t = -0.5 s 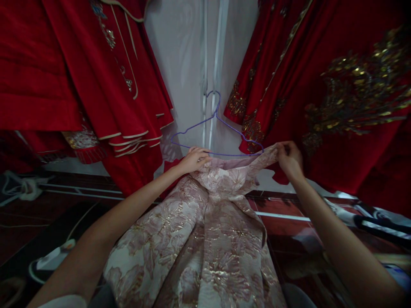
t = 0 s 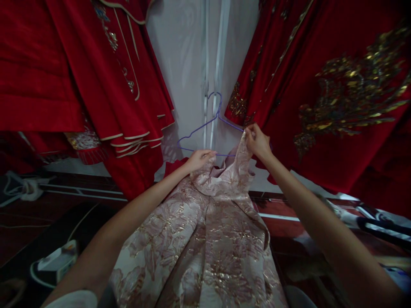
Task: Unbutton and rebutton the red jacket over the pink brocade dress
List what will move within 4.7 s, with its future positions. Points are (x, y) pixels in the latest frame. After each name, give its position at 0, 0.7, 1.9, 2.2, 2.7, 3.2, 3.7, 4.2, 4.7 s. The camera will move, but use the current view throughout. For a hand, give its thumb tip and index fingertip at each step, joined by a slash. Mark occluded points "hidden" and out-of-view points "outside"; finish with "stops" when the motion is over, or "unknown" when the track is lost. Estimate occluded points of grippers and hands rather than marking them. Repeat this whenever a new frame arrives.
pink brocade dress: (207, 234) (206, 231) (207, 226) (206, 229) (206, 232) (203, 232) stops
red jacket with gold clasps: (173, 167) (173, 167) (172, 178) (178, 171) (190, 158) (184, 160) (183, 159) (185, 154) (195, 149)
left hand: (215, 152)/(218, 155) (169, 144)/(170, 149) (182, 160)/(176, 160) unknown
right hand: (246, 130)/(246, 131) (251, 132)/(251, 135) (250, 134)/(251, 137) (251, 133)/(251, 137) (252, 131)/(252, 139) (246, 144)/(249, 144) (225, 154)/(224, 155) (218, 155)/(217, 157) (232, 139)/(230, 133)

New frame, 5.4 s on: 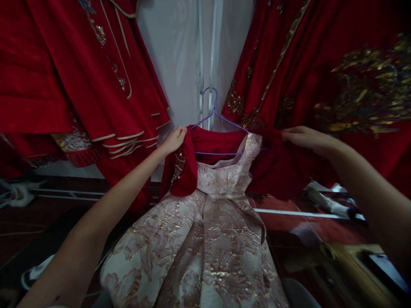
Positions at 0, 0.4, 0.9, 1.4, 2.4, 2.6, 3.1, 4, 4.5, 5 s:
red jacket with gold clasps: (211, 145) (221, 149) (217, 147) (219, 165) stops
left hand: (187, 130)/(186, 135) (205, 139)/(201, 143) (196, 136)/(196, 135) (216, 152)/(217, 152) (219, 162)/(215, 158) (220, 162)/(215, 158) (221, 165)/(216, 159) (220, 161)/(217, 157) (219, 159)/(219, 157) (217, 158)/(217, 155)

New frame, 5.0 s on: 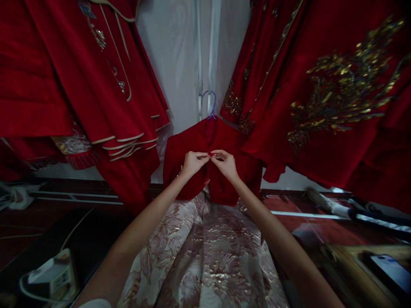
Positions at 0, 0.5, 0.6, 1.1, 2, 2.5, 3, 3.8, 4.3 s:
left hand: (208, 158)/(209, 155) (204, 158)/(206, 157) (205, 159)/(207, 158) (191, 170)/(190, 167) (189, 168)/(187, 164) (190, 169)/(190, 165) (191, 167)/(190, 166) (189, 194)/(188, 188) (190, 191)/(188, 187)
right hand: (211, 158)/(212, 153) (212, 173)/(220, 160) (218, 172)/(223, 165) (207, 182)/(210, 174) (193, 166)/(196, 159) (194, 166)/(193, 159) (194, 164)/(193, 159) (202, 189)/(205, 189) (191, 187)/(191, 188)

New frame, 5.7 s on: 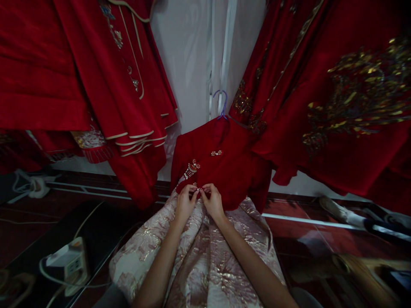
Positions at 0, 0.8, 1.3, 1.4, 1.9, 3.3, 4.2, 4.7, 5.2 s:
pink brocade dress: (204, 250) (204, 250) (204, 250) (204, 250) (204, 250) (204, 250) (204, 250) (204, 250) (215, 229)
red jacket with gold clasps: (219, 163) (219, 163) (221, 163) (221, 164) (222, 164) (221, 144) (222, 149) stops
purple wire hanger: (223, 115) (223, 115) (223, 115) (223, 115) (223, 115) (223, 115) (223, 115) (223, 115) (221, 135)
left hand: (197, 192)/(198, 189) (200, 186)/(200, 184) (199, 164)/(201, 165) (199, 164)/(201, 164) (208, 161)/(210, 161) (196, 140)/(196, 146) unknown
right hand: (203, 190)/(203, 189) (207, 193)/(207, 191) (211, 196)/(210, 193) (211, 195)/(210, 193) (213, 195)/(211, 192) (230, 139)/(242, 139) (257, 125)/(259, 141) (250, 134)/(255, 149) (255, 138)/(255, 145)

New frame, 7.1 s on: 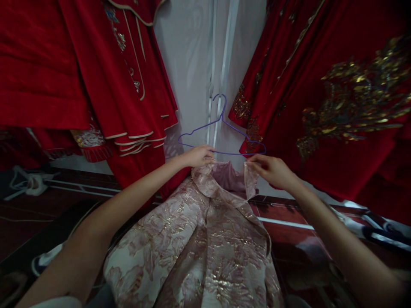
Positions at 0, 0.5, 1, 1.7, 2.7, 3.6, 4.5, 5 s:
red jacket with gold clasps: (176, 182) (176, 182) (176, 182) (176, 182) (176, 182) (172, 179) (169, 180) (164, 175)
left hand: (213, 162)/(213, 162) (221, 168)/(219, 168) (222, 170)/(222, 169) (174, 143)/(174, 145) (182, 148)/(182, 151) (184, 172)/(183, 174) (179, 167)/(180, 161) (174, 157)/(174, 156)
right hand: (249, 163)/(247, 165) (278, 151)/(277, 152) (269, 143)/(266, 143) (253, 136)/(252, 137) stops

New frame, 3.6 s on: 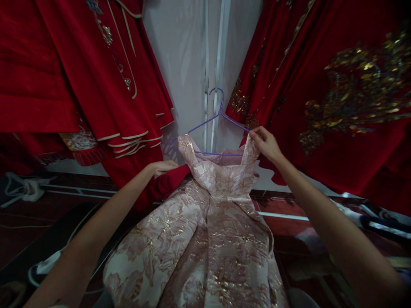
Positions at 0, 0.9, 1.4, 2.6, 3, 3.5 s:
red jacket with gold clasps: (170, 180) (166, 181) (159, 177) (185, 149) (192, 144) (202, 147)
left hand: (182, 172)/(181, 173) (177, 167)/(178, 160) (171, 156)/(172, 155) (193, 125)/(191, 130) (197, 118)/(198, 123) (197, 120)/(198, 126)
right hand: (251, 132)/(252, 135) (251, 133)/(252, 136) (253, 131)/(252, 136) (219, 138)/(223, 138) (221, 140)/(223, 141) (224, 147)/(225, 143)

